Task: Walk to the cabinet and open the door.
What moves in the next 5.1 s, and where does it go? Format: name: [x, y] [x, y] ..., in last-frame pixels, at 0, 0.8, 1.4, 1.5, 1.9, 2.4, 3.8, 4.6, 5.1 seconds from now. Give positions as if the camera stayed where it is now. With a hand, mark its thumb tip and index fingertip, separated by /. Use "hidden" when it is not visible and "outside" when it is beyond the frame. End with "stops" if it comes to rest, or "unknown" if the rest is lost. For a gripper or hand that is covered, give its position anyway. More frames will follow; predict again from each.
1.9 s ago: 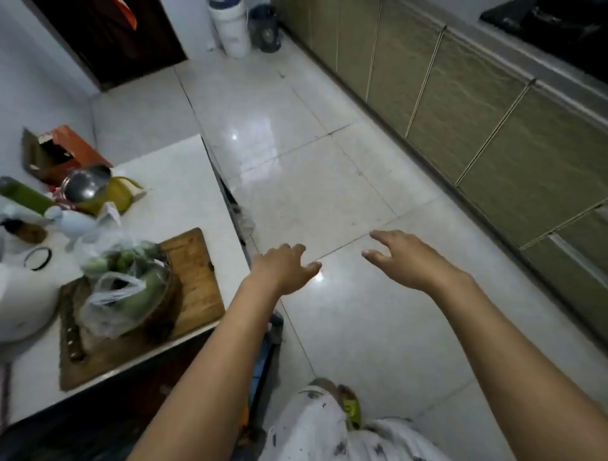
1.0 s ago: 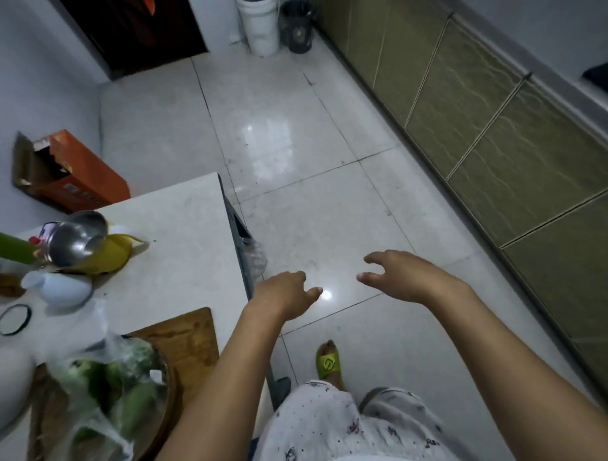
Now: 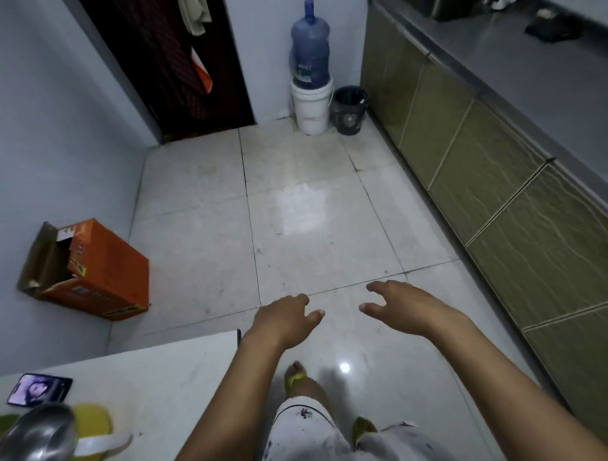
olive cabinet door with wavy pattern: [485, 171] [485, 171] [485, 171] [485, 171] [485, 171] [485, 171] [463, 159] [445, 181] [456, 211]
left hand: [321, 301]/[306, 290] [284, 156]/[279, 160] [350, 93]/[347, 98] [358, 87]/[355, 93] [387, 65]/[387, 71] [429, 90]/[441, 90] [450, 112]/[462, 98] [419, 144]/[448, 133] [427, 189]/[461, 176]
right hand: [355, 296]/[362, 276] [309, 154]/[321, 154] [372, 94]/[383, 100] [378, 90]/[390, 97] [401, 67]/[412, 76] [433, 93]/[445, 97] [456, 118]/[466, 95] [412, 169]/[419, 158] [421, 208]/[428, 196]

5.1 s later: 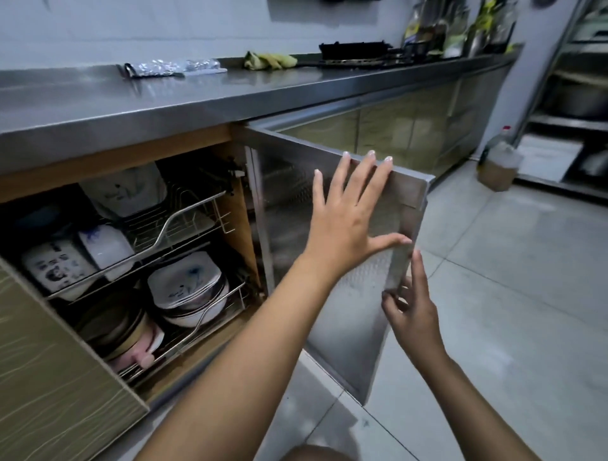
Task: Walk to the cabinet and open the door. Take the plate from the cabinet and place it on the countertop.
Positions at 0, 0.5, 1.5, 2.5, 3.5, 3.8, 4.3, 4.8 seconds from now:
olive cabinet door with wavy pattern: [328, 257] [329, 250] [329, 202] stops
white square plate with blue flower: [183, 278] [183, 278] [183, 278] [186, 275] [190, 284] [173, 269] outside [178, 10]
left hand: [408, 243]/[380, 166] [413, 228]/[400, 152] [186, 349]/[179, 346] [170, 298]/[164, 299] [169, 318]/[157, 315] [141, 330]/[130, 331] [1, 46]/[31, 59] [121, 53]/[124, 90]
right hand: [383, 293]/[413, 247] [400, 268]/[432, 222] [239, 333]/[242, 330] [210, 275]/[213, 274] [227, 290]/[231, 280] [232, 275]/[239, 266] [221, 1]/outside [223, 42]/[232, 41]

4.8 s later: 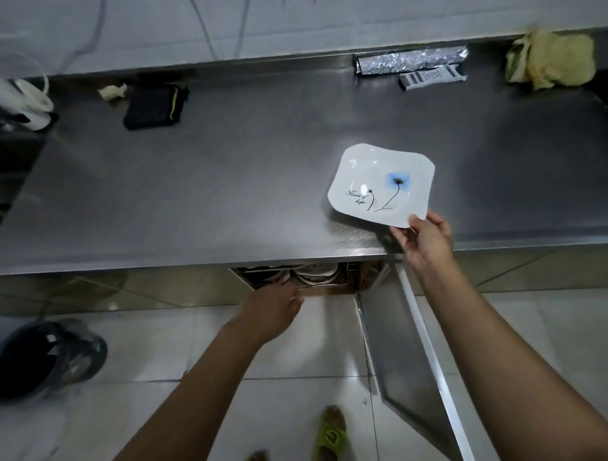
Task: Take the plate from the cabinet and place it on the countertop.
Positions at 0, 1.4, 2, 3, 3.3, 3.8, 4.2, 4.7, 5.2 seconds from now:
white square plate with blue flower: [382, 185] [380, 165] stops
white square plate with blue flower: [309, 267] [309, 267] [309, 267] [313, 264] [311, 278] [287, 309] [243, 343] [195, 240] [261, 149]
left hand: [301, 293]/[298, 290] [306, 326]/[300, 318] [296, 279]/[295, 278] [300, 271]/[295, 263] [296, 285]/[293, 274] [269, 319]/[266, 306] [218, 364]/[214, 344] [166, 270]/[168, 253] [238, 178]/[235, 169]
right hand: [406, 219]/[420, 212] [336, 323]/[339, 309] [320, 286]/[322, 281] [330, 271]/[336, 265] [328, 288]/[331, 285] [323, 334]/[324, 325] [307, 352]/[310, 343] [295, 330]/[303, 326] [295, 318]/[306, 313]

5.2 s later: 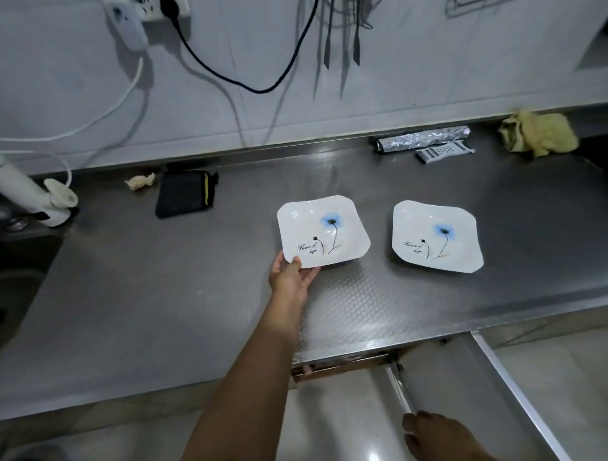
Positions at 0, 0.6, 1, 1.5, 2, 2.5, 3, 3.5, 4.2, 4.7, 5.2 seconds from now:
white square plate with pink flower: hidden hidden hidden hidden [354, 344] [349, 330] [348, 334] [345, 366] [350, 447] [241, 294] [233, 253]
left hand: [300, 263]/[291, 252] [304, 263]/[300, 252] [316, 304]/[322, 308] [345, 420]/[338, 419] [339, 372]/[334, 370] [333, 342]/[333, 341] [333, 349]/[328, 339] [327, 384]/[324, 371] outside [224, 337]/[212, 322] [214, 288]/[205, 275]
right hand: [398, 424]/[401, 413] [385, 419]/[387, 406] [396, 414]/[395, 407] [399, 430]/[396, 411] [369, 379]/[371, 373] [368, 337]/[368, 336] [369, 346]/[368, 345] [383, 382]/[381, 387] [439, 458]/[421, 423] [389, 438]/[378, 413] [340, 407]/[341, 394]

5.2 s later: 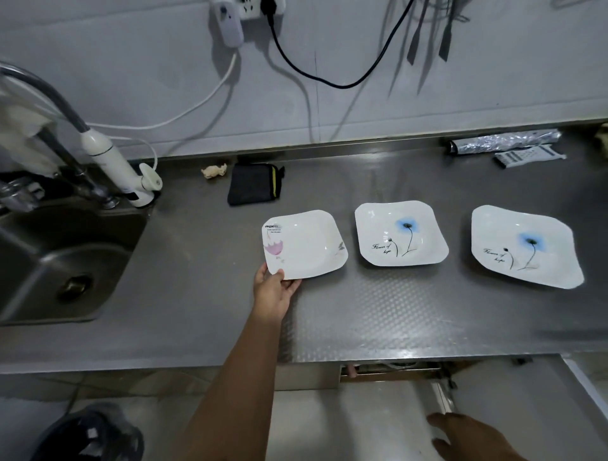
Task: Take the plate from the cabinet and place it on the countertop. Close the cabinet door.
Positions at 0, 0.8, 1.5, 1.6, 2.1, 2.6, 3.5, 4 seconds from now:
olive cabinet door with wavy pattern: [527, 409] [527, 409] [559, 447] [554, 445] [502, 455] [435, 403] [413, 365] [406, 366]
left hand: [284, 276]/[275, 263] [420, 377]/[423, 355] outside outside outside [390, 453]/[409, 446] [328, 372]/[359, 348] [329, 366]/[360, 348]
right hand: [413, 412]/[411, 399] outside/[520, 420] outside outside outside [480, 391]/[451, 402] [462, 363]/[424, 345] [456, 364]/[423, 347]

